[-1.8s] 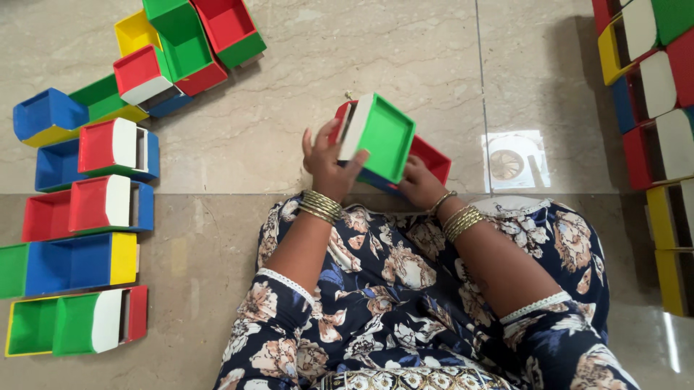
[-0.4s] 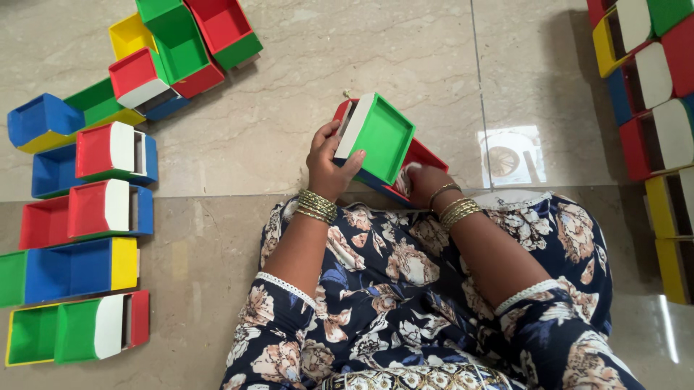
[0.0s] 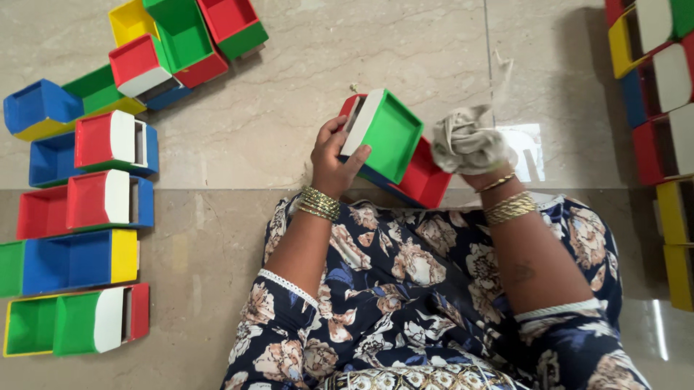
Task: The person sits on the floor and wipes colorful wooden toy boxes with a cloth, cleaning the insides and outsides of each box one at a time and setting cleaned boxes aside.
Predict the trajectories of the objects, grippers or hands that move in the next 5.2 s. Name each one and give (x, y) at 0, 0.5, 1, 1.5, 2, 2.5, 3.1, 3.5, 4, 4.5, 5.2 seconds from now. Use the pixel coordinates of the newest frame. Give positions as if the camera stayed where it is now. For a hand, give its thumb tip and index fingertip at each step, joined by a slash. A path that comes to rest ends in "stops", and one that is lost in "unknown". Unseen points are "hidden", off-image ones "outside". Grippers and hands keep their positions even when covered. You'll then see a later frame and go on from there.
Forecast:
wooden toy truck with green cab and red-and-blue bed: (393, 149) (393, 134) (390, 148) (401, 134) (386, 142) (394, 144) (396, 141) (354, 121) (392, 130) (356, 177) (528, 6)
crumpled beige cloth: (468, 141) (378, 161) (412, 110) (385, 133) (404, 107) (417, 137) (426, 209) (455, 190) (445, 185) stops
left hand: (367, 147)/(355, 135) (362, 143)/(361, 132) (369, 147)/(366, 139) (358, 144)/(361, 136) (362, 144)/(364, 135) (369, 148)/(367, 141) (364, 147)/(357, 141) (301, 143)/(294, 128) (302, 156)/(311, 133) (259, 167)/(275, 118) (308, 142)/(324, 128)
right hand: (462, 135)/(450, 136) (384, 189)/(377, 161) (409, 149)/(410, 124) (388, 180)/(372, 152) (405, 146)/(396, 112) (419, 152)/(424, 134) (434, 207)/(416, 198) (460, 187)/(465, 164) (504, 117)/(463, 115) (457, 189)/(425, 164) (565, 42)/outside

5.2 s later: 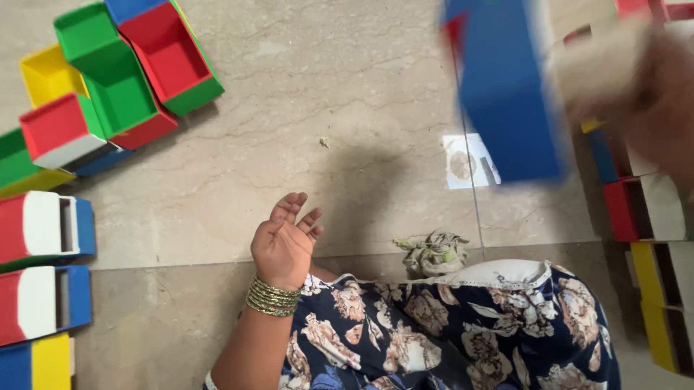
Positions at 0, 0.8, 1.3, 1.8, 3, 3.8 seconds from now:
left hand: (278, 219)/(296, 198) (302, 230)/(314, 213) (302, 236)/(314, 220) (301, 239)/(314, 223) (330, 183)/(327, 172) outside

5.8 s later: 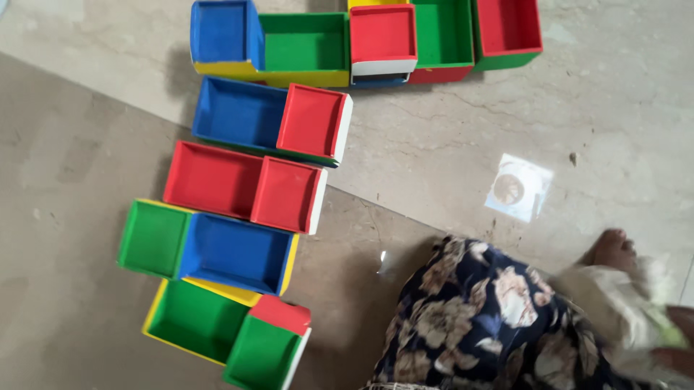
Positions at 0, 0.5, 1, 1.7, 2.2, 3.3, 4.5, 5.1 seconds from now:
crumpled beige cloth: (618, 309) (592, 338) outside (544, 294) (533, 287) outside (606, 295) (570, 300)
wooden toy truck with red cab and green-and-yellow bed: (228, 330) (228, 330) (228, 330) (235, 340) (239, 333) outside (583, 292) (559, 279)
right hand: (603, 224)/(621, 224) outside/(628, 350) outside (551, 299)/(559, 289) (548, 295)/(552, 290) (688, 300)/(687, 286) (597, 269)/(600, 256) (589, 261)/(588, 254)

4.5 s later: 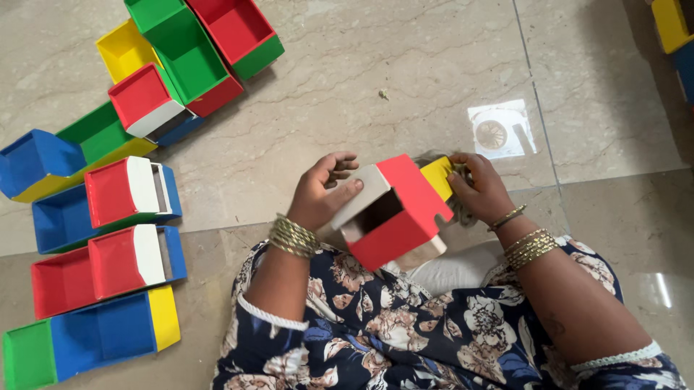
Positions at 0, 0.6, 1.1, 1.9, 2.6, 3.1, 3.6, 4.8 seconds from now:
crumpled beige cloth: (460, 195) (460, 215) (519, 168) (430, 218) (384, 210) (463, 157) (410, 164) (478, 163)
wooden toy truck with red cab and green-and-yellow bed: (399, 208) (396, 206) (397, 204) (402, 198) (416, 185) (400, 198) (398, 200) (397, 178)
left hand: (356, 184)/(352, 159) (370, 195)/(355, 163) (372, 196)/(360, 170) (378, 211)/(376, 186) (370, 202)/(367, 182) (373, 195)/(363, 171) (379, 202)/(368, 178) (352, 164)/(339, 129)
right hand: (453, 176)/(454, 162) (461, 170)/(465, 164) (574, 142)/(550, 145) (430, 187)/(427, 185) (397, 214)/(397, 209) (469, 131)/(473, 132) (414, 157)/(415, 158) (493, 133)/(494, 135)

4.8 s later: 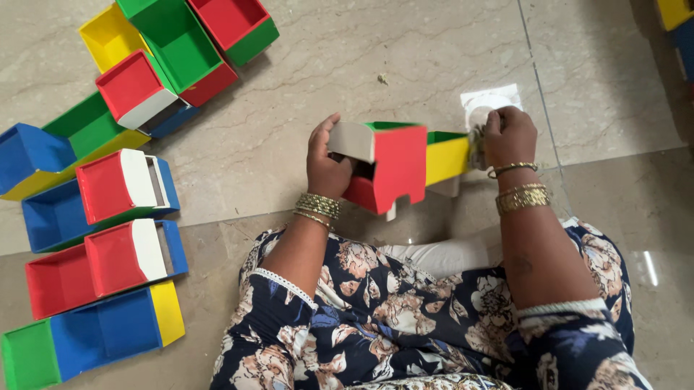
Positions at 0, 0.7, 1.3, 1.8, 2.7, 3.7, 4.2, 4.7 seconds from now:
crumpled beige cloth: (477, 146) (411, 157) (407, 173) (474, 173) (487, 163) (453, 170) (438, 164) (426, 157)
wooden toy truck with red cab and green-and-yellow bed: (399, 163) (397, 162) (398, 175) (404, 194) (410, 188) (403, 194) (398, 175) (400, 175)
left hand: (352, 151)/(338, 115) (361, 156)/(343, 144) (354, 152)/(343, 129) (385, 179)/(381, 135) (364, 163)/(353, 155) (374, 172)/(361, 165) (342, 153)/(345, 142) (341, 152)/(341, 142)
right hand: (493, 115)/(493, 118) (410, 197)/(403, 169) (413, 198)/(415, 177) (490, 183)/(489, 143) (484, 145)/(499, 148) (461, 159)/(463, 147) (443, 174)/(445, 154) (413, 196)/(412, 177)

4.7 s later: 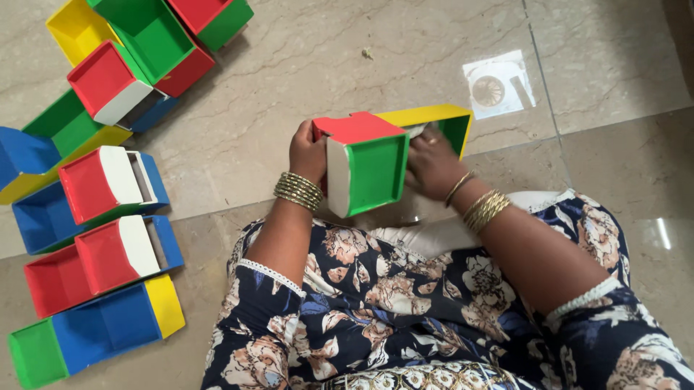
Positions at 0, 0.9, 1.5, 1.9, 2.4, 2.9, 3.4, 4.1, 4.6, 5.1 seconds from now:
crumpled beige cloth: (415, 133) (435, 140) (428, 167) (434, 149) (394, 172) (383, 202) (388, 140) (485, 105) (490, 132) (499, 129)
wooden toy truck with red cab and green-and-yellow bed: (390, 154) (397, 156) (396, 145) (390, 143) (397, 142) (400, 142) (406, 126) (393, 104) (392, 110) (390, 118)
left hand: (328, 133)/(328, 123) (348, 135)/(344, 122) (333, 118)/(344, 137) (348, 125)/(335, 120) (352, 130)/(340, 117) (342, 127)/(334, 113) (352, 136)/(319, 115) (335, 121)/(314, 83) (313, 126)/(290, 82) (312, 145)/(305, 105)
right hand: (405, 174)/(402, 155) (421, 175)/(421, 157) (427, 162)/(429, 169) (422, 147)/(418, 112) (408, 176)/(404, 149) (403, 199)/(391, 186) (400, 157)/(385, 131) (503, 82)/(474, 79) (503, 76)/(468, 76) (483, 98)/(478, 86)

